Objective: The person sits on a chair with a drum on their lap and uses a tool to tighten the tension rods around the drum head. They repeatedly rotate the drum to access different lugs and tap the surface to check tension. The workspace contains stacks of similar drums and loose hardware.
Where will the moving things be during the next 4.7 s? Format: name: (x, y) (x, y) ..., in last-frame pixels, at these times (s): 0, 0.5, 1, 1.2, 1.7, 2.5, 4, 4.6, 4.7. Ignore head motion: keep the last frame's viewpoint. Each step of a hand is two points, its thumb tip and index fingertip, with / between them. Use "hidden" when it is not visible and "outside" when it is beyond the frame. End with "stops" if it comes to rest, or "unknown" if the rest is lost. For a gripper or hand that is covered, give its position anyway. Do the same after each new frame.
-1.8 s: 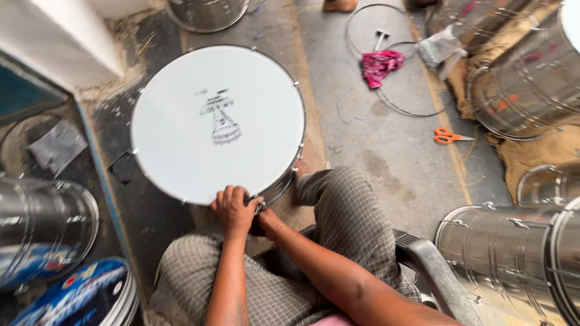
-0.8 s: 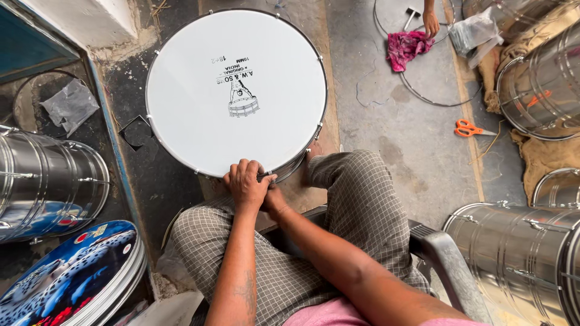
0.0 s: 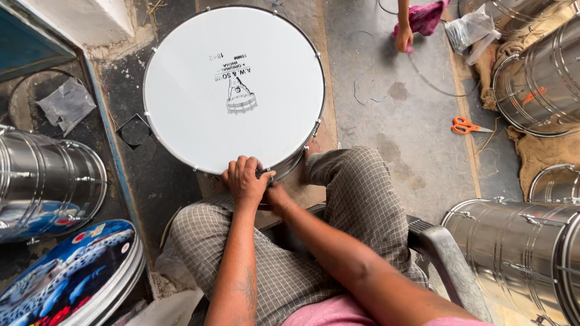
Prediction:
small metal wrench: (270, 184) (291, 165) (269, 190) (270, 190) (271, 190) (273, 189) hidden hidden hidden
right hand: (261, 188)/(257, 187) (292, 175)/(295, 172) (263, 198)/(264, 196) (255, 185)/(256, 184) (292, 177)/(288, 174) (262, 201)/(261, 198) (261, 191)/(262, 180) (288, 171)/(289, 164) (294, 179)/(297, 167)

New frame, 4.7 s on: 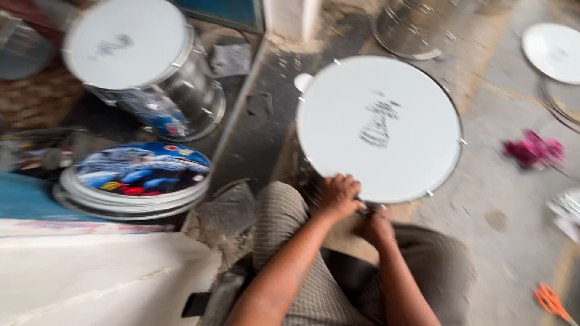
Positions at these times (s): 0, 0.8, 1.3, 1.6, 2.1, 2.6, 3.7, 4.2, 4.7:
left hand: (364, 208)/(357, 189) (361, 210)/(355, 189) (369, 210)/(361, 192) (369, 210)/(360, 194) (361, 207)/(355, 189) (368, 210)/(361, 190) (176, 98)/(165, 88) (142, 103)/(153, 103) (357, 205)/(353, 191)
right hand: (361, 221)/(371, 212) (327, 211)/(329, 205) (338, 214)/(338, 208) (366, 216)/(367, 212) (339, 226)/(336, 227) (326, 205)/(331, 196) (360, 219)/(353, 223) (360, 215)/(357, 217) (345, 236)/(343, 243)

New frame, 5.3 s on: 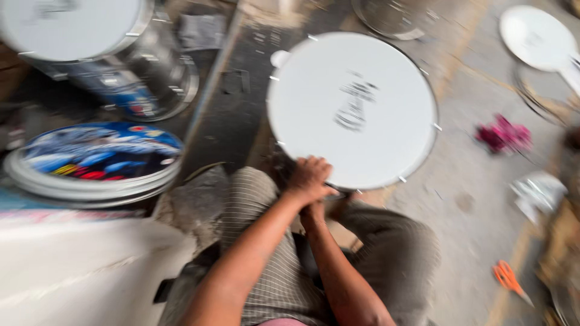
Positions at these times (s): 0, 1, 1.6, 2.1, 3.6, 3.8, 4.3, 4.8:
right hand: (304, 191)/(306, 184) (337, 194)/(339, 194) (306, 200)/(304, 197) (303, 185)/(298, 180) (296, 185)/(295, 181) (309, 190)/(306, 192) (304, 206)/(301, 207) (299, 185)/(301, 179)

